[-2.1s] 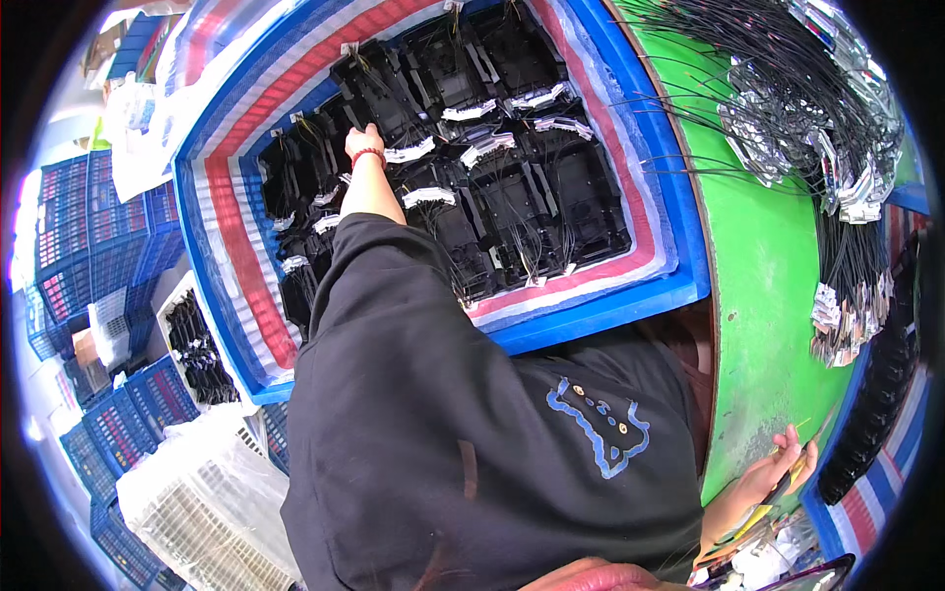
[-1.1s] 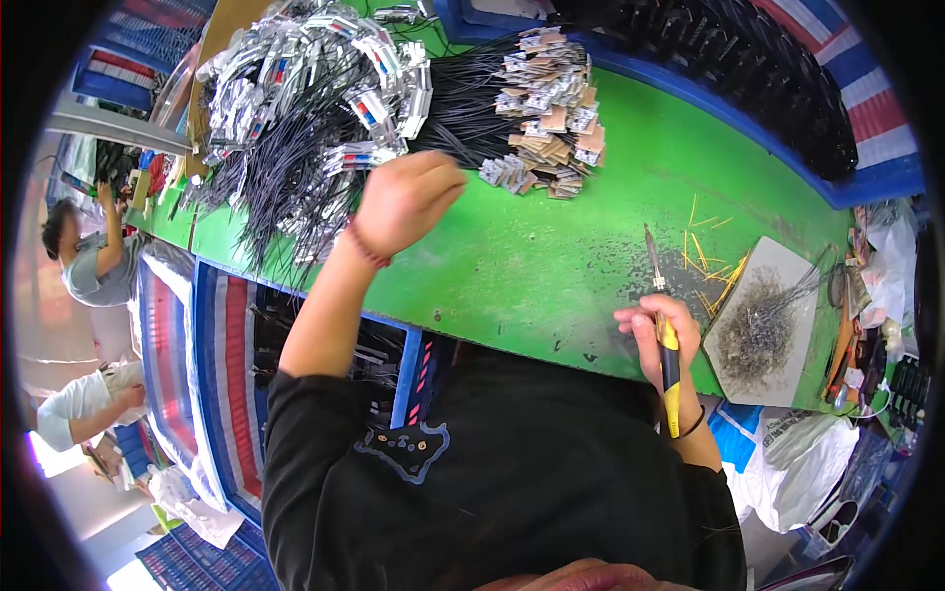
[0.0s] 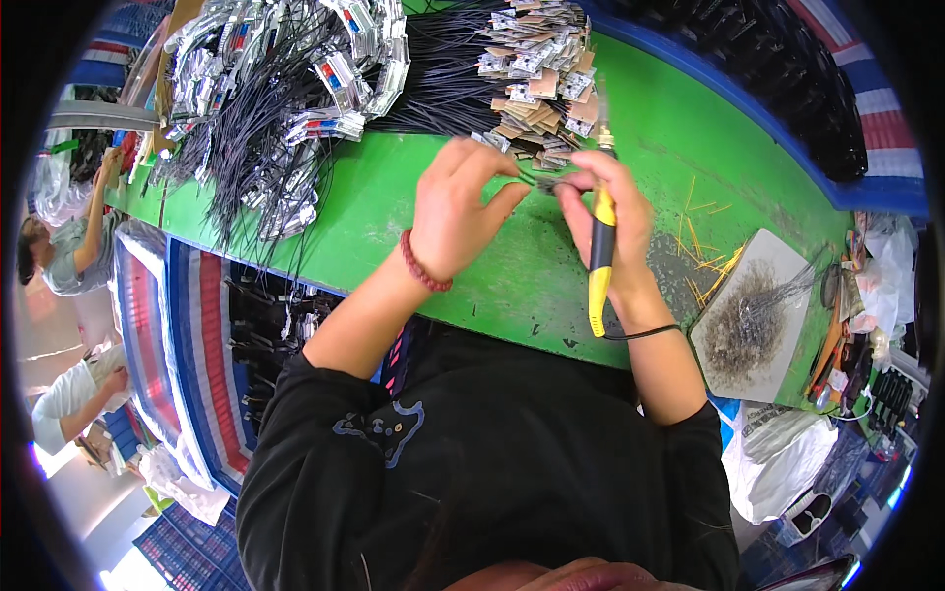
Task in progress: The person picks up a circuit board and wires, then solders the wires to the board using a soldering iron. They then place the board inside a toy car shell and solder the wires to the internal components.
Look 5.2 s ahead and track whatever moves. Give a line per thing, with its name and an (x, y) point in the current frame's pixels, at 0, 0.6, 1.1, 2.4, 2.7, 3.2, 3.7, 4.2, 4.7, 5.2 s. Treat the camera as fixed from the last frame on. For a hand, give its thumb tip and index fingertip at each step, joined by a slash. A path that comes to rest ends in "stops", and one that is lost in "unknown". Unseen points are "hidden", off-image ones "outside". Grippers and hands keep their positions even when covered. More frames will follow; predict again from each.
yellow and black soldering iron: (602, 229) (589, 251) (586, 256) (796, 432) (687, 360) (739, 365) (762, 402) stops
small square circuit board with black wire: (546, 182) (532, 213) (531, 224) (749, 392) (656, 303) (633, 289) stops
left hand: (516, 183)/(509, 172) (517, 206)/(544, 186) (513, 214)/(537, 198) (618, 307)/(644, 268) (553, 272)/(570, 266) (634, 263)/(641, 256) (674, 244)/(674, 239) (667, 245)/(673, 239) (673, 235)/(678, 230) (620, 281)/(625, 279)
right hand: (556, 188)/(571, 155) (546, 225)/(544, 195) (540, 234)/(543, 210) (756, 436)/(825, 411) (660, 309)/(682, 293) (734, 322)/(746, 306) (775, 396)/(772, 357) (763, 373)/(766, 364) (764, 369)/(767, 364) (761, 387)/(765, 378)

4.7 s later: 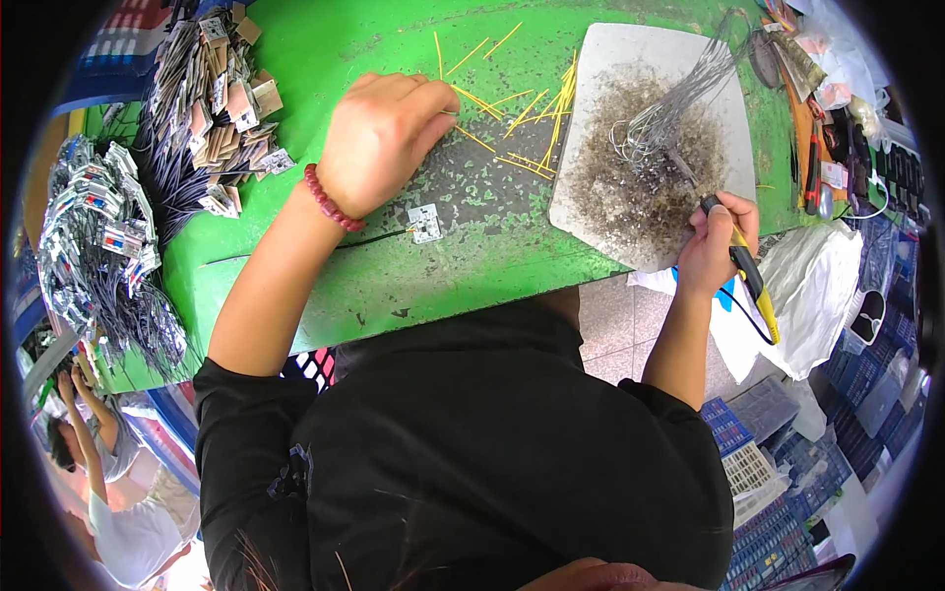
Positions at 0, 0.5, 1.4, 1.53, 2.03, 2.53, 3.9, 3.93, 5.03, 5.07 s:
yellow and black soldering iron: (731, 241) (719, 262) (556, 281) (557, 280) (558, 281) (568, 279) (576, 272) (574, 269) (524, 252) (513, 237)
left hand: (446, 119)/(444, 109) (397, 224)/(395, 220) (420, 238)/(410, 243) (420, 238)/(410, 243) (419, 240)/(412, 240) (404, 234)/(405, 227) (405, 239)/(399, 238) (408, 238)/(402, 238) (423, 232)/(416, 230) (424, 230)/(416, 227)
right hand: (718, 205)/(718, 196) (712, 242)/(716, 224) (515, 270)/(528, 246) (515, 270)/(528, 247) (516, 271)/(532, 246) (533, 275)/(547, 247) (538, 265)/(551, 238) (534, 265)/(546, 239) (460, 217)/(447, 192) (459, 209)/(442, 190)

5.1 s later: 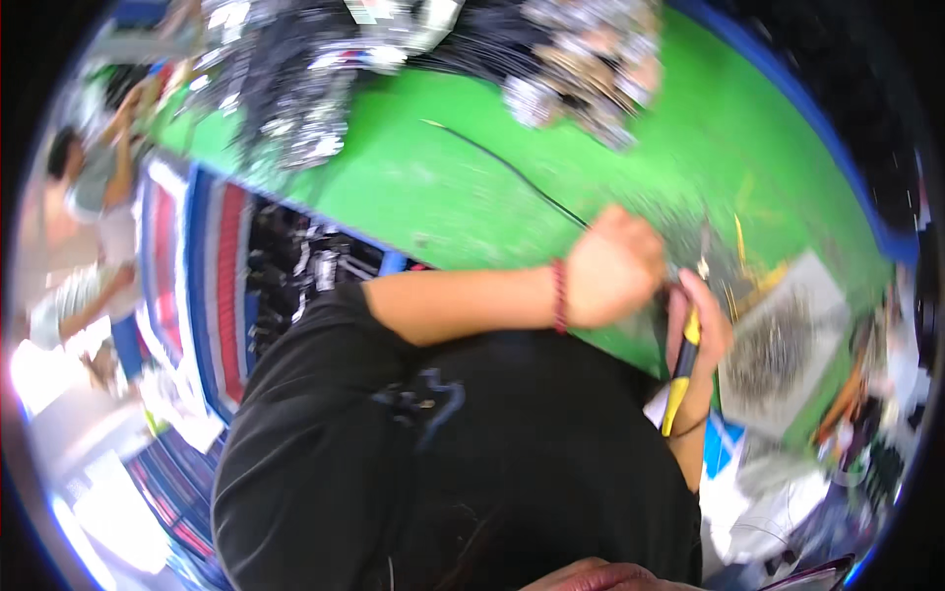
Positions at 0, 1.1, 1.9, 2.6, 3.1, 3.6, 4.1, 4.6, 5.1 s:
yellow and black soldering iron: (691, 337) (697, 326) (703, 330) (865, 404) (849, 359) (781, 331) (772, 309) (739, 336) (704, 329)
curved silver module with black wires: hidden (389, 77) (367, 49) (877, 300) (872, 256) (824, 213) (607, 80) (525, 143) (483, 145)
left hand: (637, 280)/(637, 274) (356, 84)/(362, 58) outside (810, 228)/(850, 225) (834, 220)/(833, 198) (809, 212)/(794, 200) (608, 85)/(591, 79) (517, 150)/(495, 150) (574, 210)/(579, 182)
right hand: (669, 288)/(677, 270) (687, 286)/(701, 264) (695, 285)/(710, 260) (855, 349)/(896, 332) (832, 309)/(875, 290) (766, 258)/(806, 278) (782, 278)/(783, 256) (740, 289)/(746, 275) (689, 284)/(703, 273)

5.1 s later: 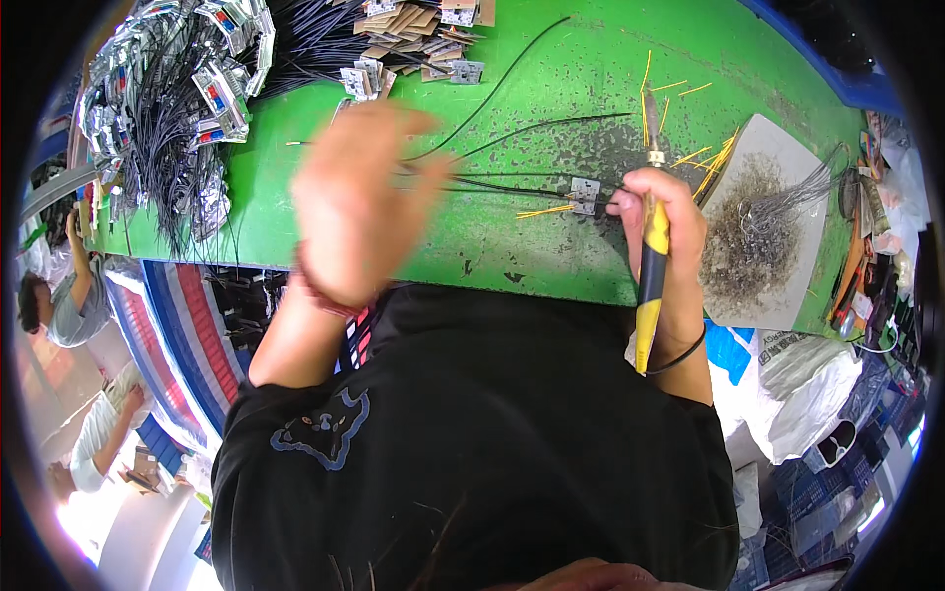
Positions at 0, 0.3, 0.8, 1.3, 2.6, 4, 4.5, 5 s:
yellow and black soldering iron: (654, 239) (683, 248) (683, 246) (670, 251) (713, 290) (804, 318) (804, 316) (692, 313)
curved silver module with black wires: (337, 143) (315, 157) stops
left hand: (447, 166)/(432, 137) (598, 194)/(607, 181) (577, 191)/(583, 183) (585, 200)/(584, 196) (572, 204)/(578, 199) (560, 198)/(564, 193) (563, 199)/(566, 195) (575, 200)/(573, 194)
right hand: (621, 194)/(627, 176) (632, 208)/(658, 178) (634, 207)/(672, 178) (615, 208)/(651, 180) (695, 259)/(702, 214) (801, 275)/(805, 278) (802, 275)/(804, 280) (667, 290)/(682, 280)

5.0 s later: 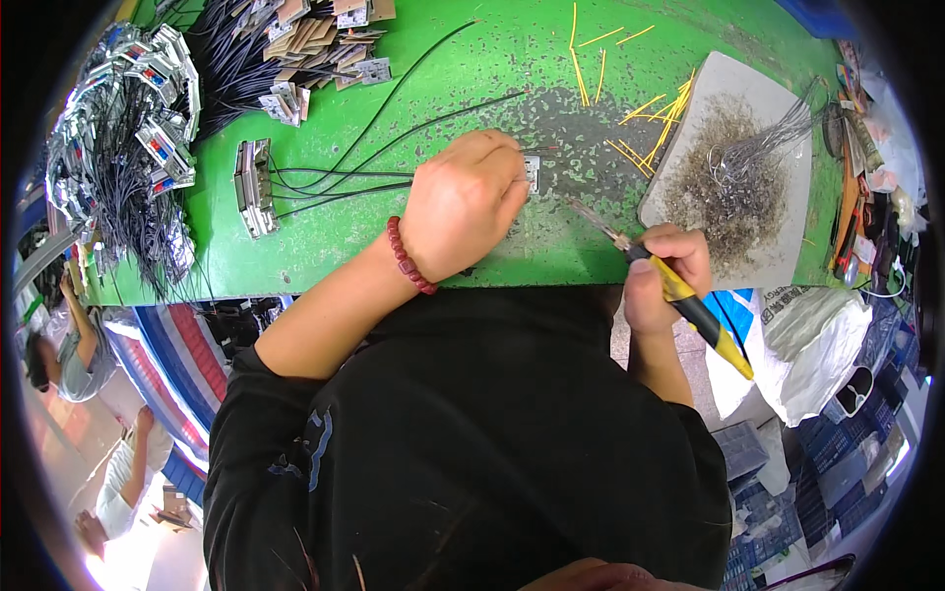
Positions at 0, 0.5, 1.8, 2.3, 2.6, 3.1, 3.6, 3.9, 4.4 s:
yellow and black soldering iron: (669, 284) (652, 272) (643, 265) (650, 251) (601, 191) (604, 205) (649, 242) (639, 232) (669, 248)
right hand: (636, 261)/(654, 247) (611, 249)/(635, 234) (599, 242)/(625, 229) (617, 219)/(642, 188) (568, 151)/(569, 110) (564, 168)/(566, 137) (608, 197)/(624, 166) (576, 191)/(607, 148) (665, 226)/(645, 170)

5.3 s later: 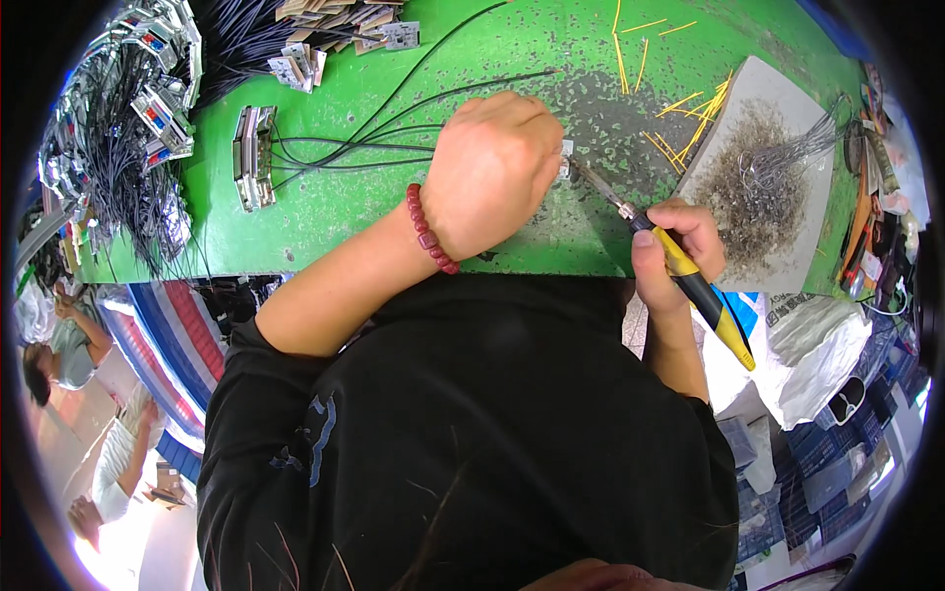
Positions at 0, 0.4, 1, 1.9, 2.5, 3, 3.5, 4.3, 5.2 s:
yellow and black soldering iron: (673, 257) (679, 255) (673, 253) (688, 247) (685, 225) (667, 189) (653, 150) (679, 202) (598, 181)
left hand: (550, 150)/(545, 149) (552, 149)/(545, 149) (556, 144)/(542, 143) (534, 112)/(530, 98) (490, 20)/(465, 7) (475, 25)/(459, 23) (507, 121)/(507, 107) (552, 152)/(547, 144) (534, 177)/(527, 170)
right hand: (634, 232)/(655, 218) (645, 230)/(662, 217) (636, 227)/(655, 214) (657, 226)/(685, 194) (649, 201)/(671, 163) (607, 133)/(615, 103) (583, 102)/(605, 57) (608, 157)/(648, 119) (574, 177)/(551, 151)

